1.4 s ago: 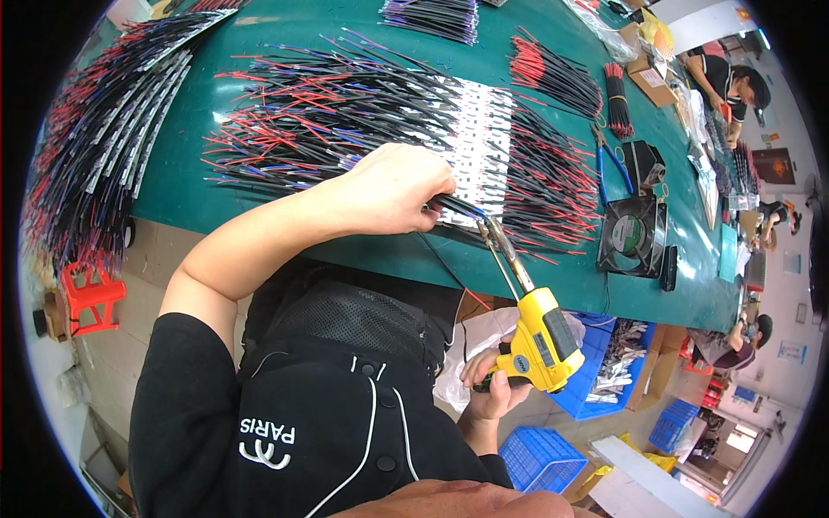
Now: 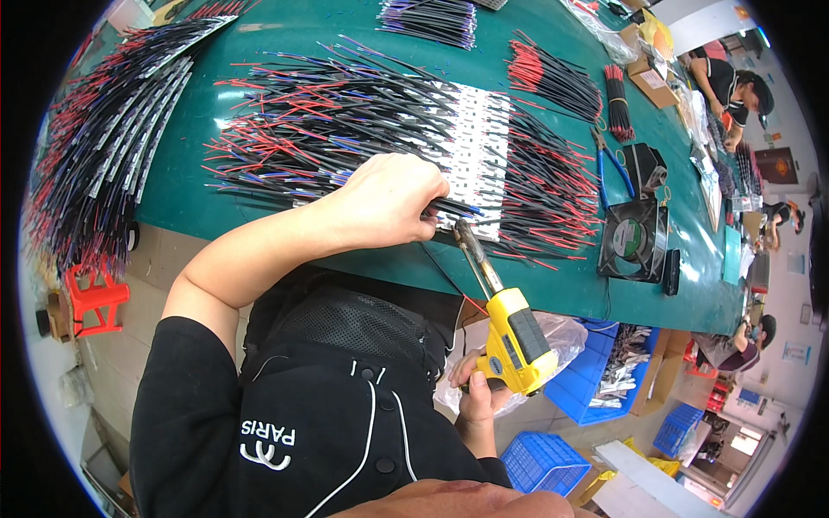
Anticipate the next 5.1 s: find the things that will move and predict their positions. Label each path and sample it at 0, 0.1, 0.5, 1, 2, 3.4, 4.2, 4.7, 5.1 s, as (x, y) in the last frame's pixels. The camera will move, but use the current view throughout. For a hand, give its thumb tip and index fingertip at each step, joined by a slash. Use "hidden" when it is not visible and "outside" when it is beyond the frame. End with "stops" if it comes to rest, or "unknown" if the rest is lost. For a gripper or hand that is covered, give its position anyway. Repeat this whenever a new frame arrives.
yellow soldering gun: (514, 337) (510, 335) (525, 338) (563, 335) (607, 351) (617, 375) (624, 306) (630, 291) (613, 230)
bunch of black wires with blue and red ends: (444, 205) (444, 205) (444, 206) (414, 138) (519, 90) (530, 156) (521, 201) (543, 133) (422, 116)
left hand: (423, 225)/(426, 199) (423, 226)/(426, 198) (422, 225)/(427, 198) (405, 157)/(393, 143) (508, 108)/(511, 98) (506, 168)/(515, 158) (492, 212)/(498, 190) (539, 172)/(552, 155) (436, 159)/(443, 149)
right hand: (471, 373)/(493, 332) (465, 373)/(488, 335) (482, 373)/(492, 342) (517, 370)/(525, 336) (566, 374)/(571, 347) (573, 397)/(582, 366) (592, 337)/(594, 301) (599, 322)/(599, 290) (587, 243)/(586, 215)

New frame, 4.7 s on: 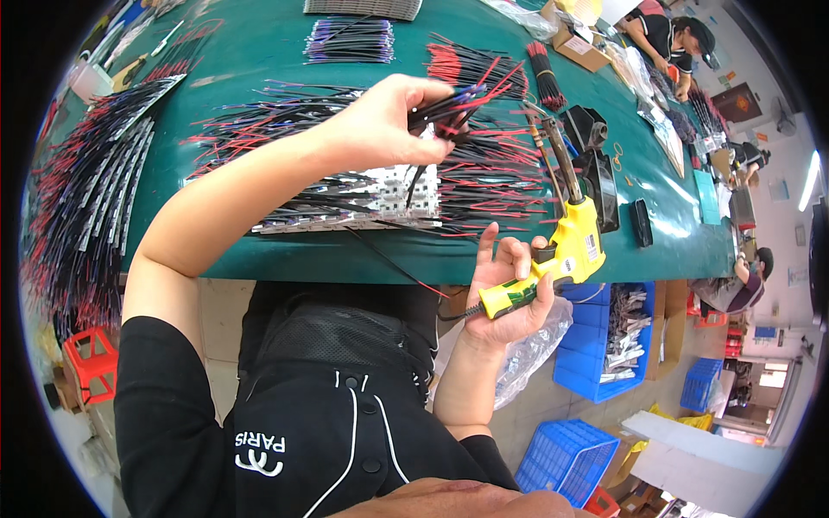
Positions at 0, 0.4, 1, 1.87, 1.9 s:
yellow soldering gun: (576, 238) (544, 185) (518, 179) (533, 197) (534, 194)
bunch of black wires with blue and red ends: (443, 114) (340, 129) (352, 369) (256, 117) (250, 111)
left hand: (449, 149)/(458, 131) (360, 164)/(364, 153) (380, 297)/(412, 275) (253, 116)/(259, 95) (237, 110)/(241, 95)
right hand: (552, 277)/(544, 245) (521, 205)/(513, 179) (491, 200)/(484, 171) (509, 204)/(504, 183) (508, 203)/(504, 182)

